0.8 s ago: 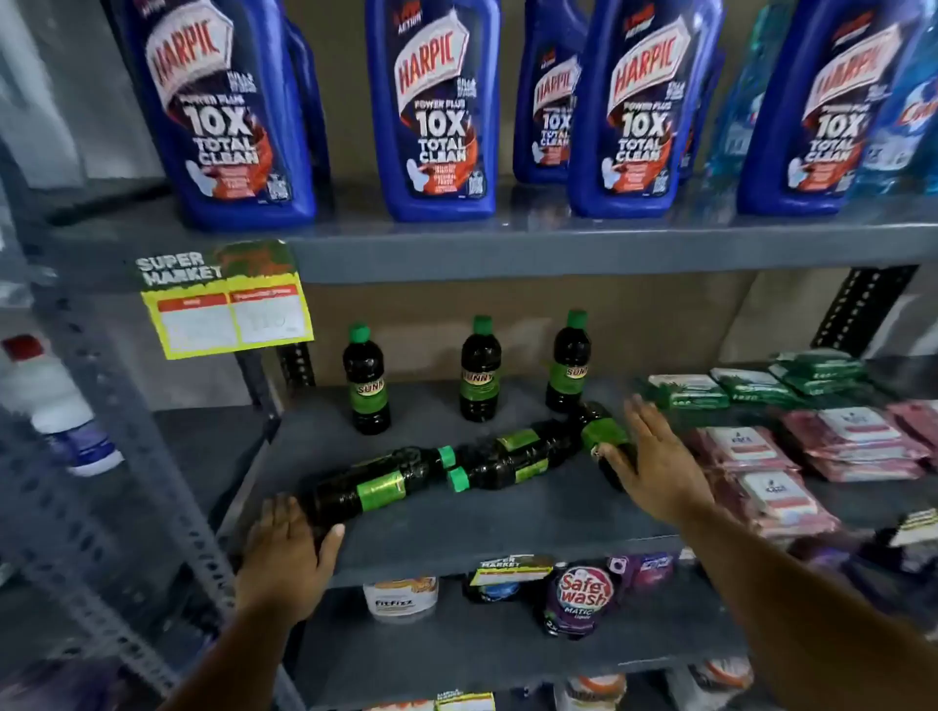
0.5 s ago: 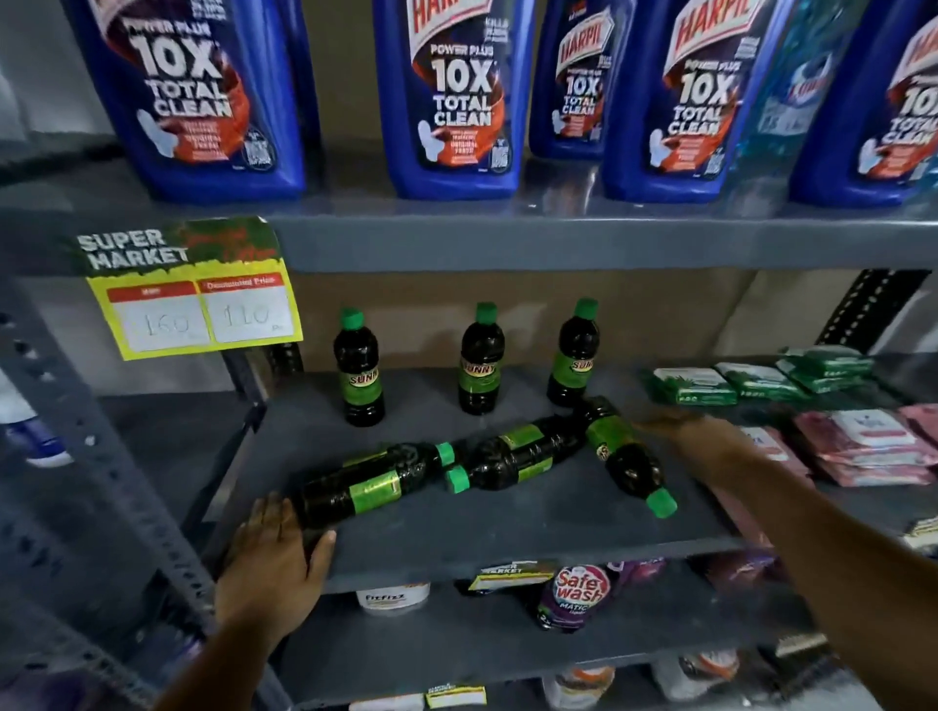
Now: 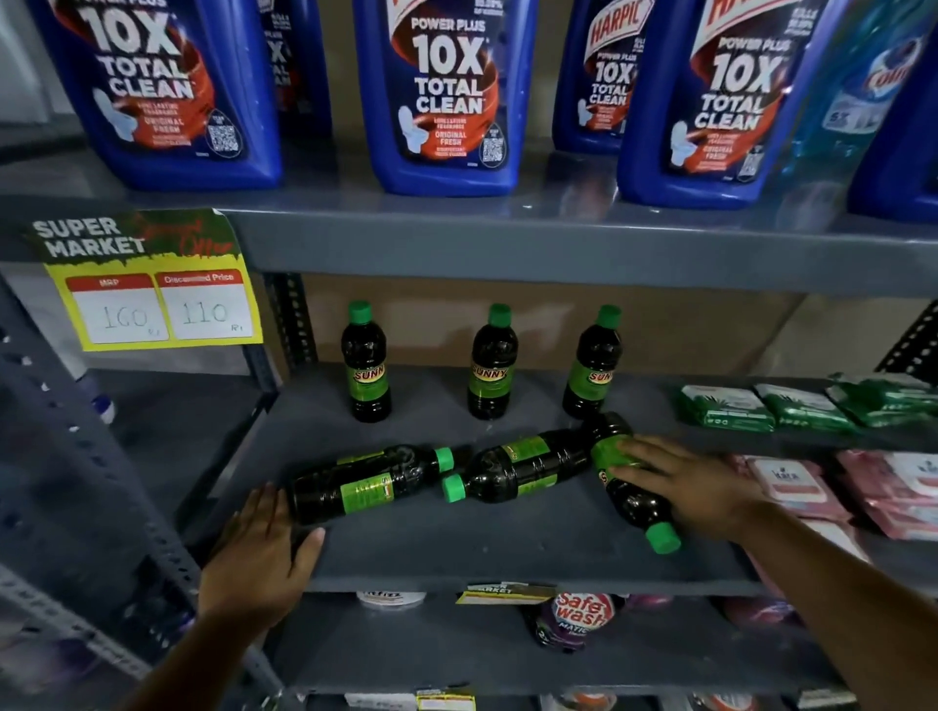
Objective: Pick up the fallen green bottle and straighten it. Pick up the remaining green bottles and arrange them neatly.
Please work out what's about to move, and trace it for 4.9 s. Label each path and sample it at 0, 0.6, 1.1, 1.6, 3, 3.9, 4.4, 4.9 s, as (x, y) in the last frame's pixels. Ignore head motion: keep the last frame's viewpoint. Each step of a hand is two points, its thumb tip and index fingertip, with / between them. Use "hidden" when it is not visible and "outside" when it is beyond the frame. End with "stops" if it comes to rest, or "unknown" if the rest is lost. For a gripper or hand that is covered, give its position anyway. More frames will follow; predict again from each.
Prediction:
dark Sunny bottle with green cap and label: (629, 478) (636, 412) (629, 416) stops
dark Sunny bottle with green cap and label: (520, 468) (520, 468) (520, 468) (520, 468) (495, 428) (506, 418) stops
right hand: (694, 513)/(621, 472) (640, 434)/(636, 402) (613, 437)/(618, 399) (599, 441)/(631, 411) (491, 459)/(506, 402) (479, 456)/(528, 406) (478, 463)/(534, 411) (401, 500)/(386, 434)

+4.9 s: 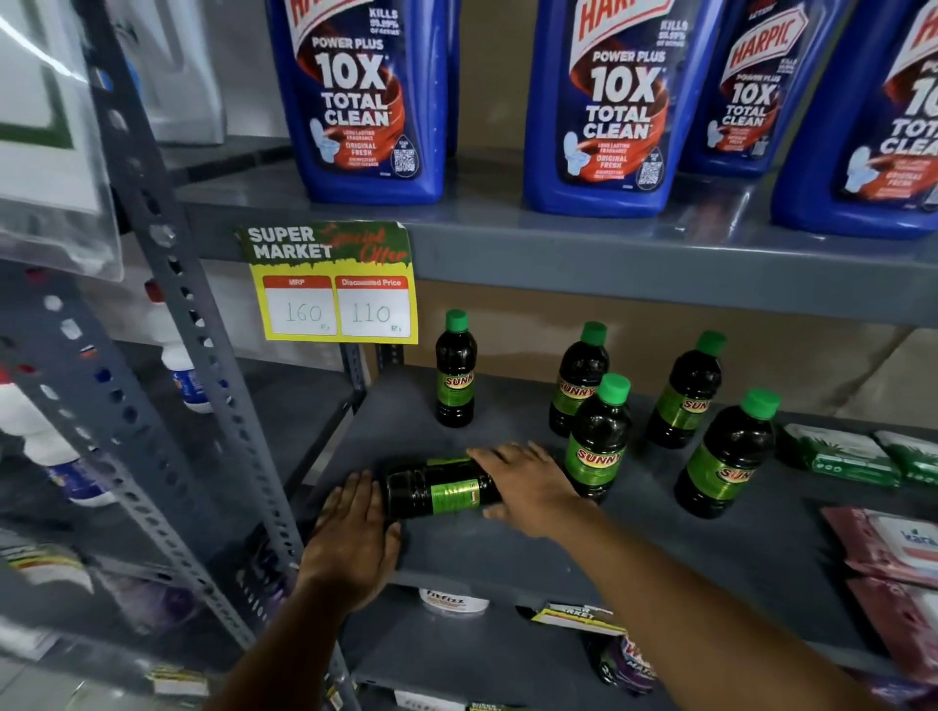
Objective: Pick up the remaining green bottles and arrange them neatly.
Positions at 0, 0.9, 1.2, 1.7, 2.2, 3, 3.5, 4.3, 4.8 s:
dark Sunny bottle with green cap and label: (598, 440) (598, 440) (598, 440) (598, 440) (598, 440) (598, 440) (597, 443) (593, 501) (593, 501)
dark Sunny bottle with green cap and label: (447, 487) (436, 436) (442, 431) (442, 431) (439, 459) (426, 489) stops
right hand: (483, 507)/(472, 440) (419, 447)/(437, 370) (431, 482)/(442, 421) (428, 496)/(452, 432) (436, 511)/(451, 462) (534, 476)/(614, 454) (554, 483)/(608, 448) (687, 475)/(783, 462) (671, 500)/(720, 472)

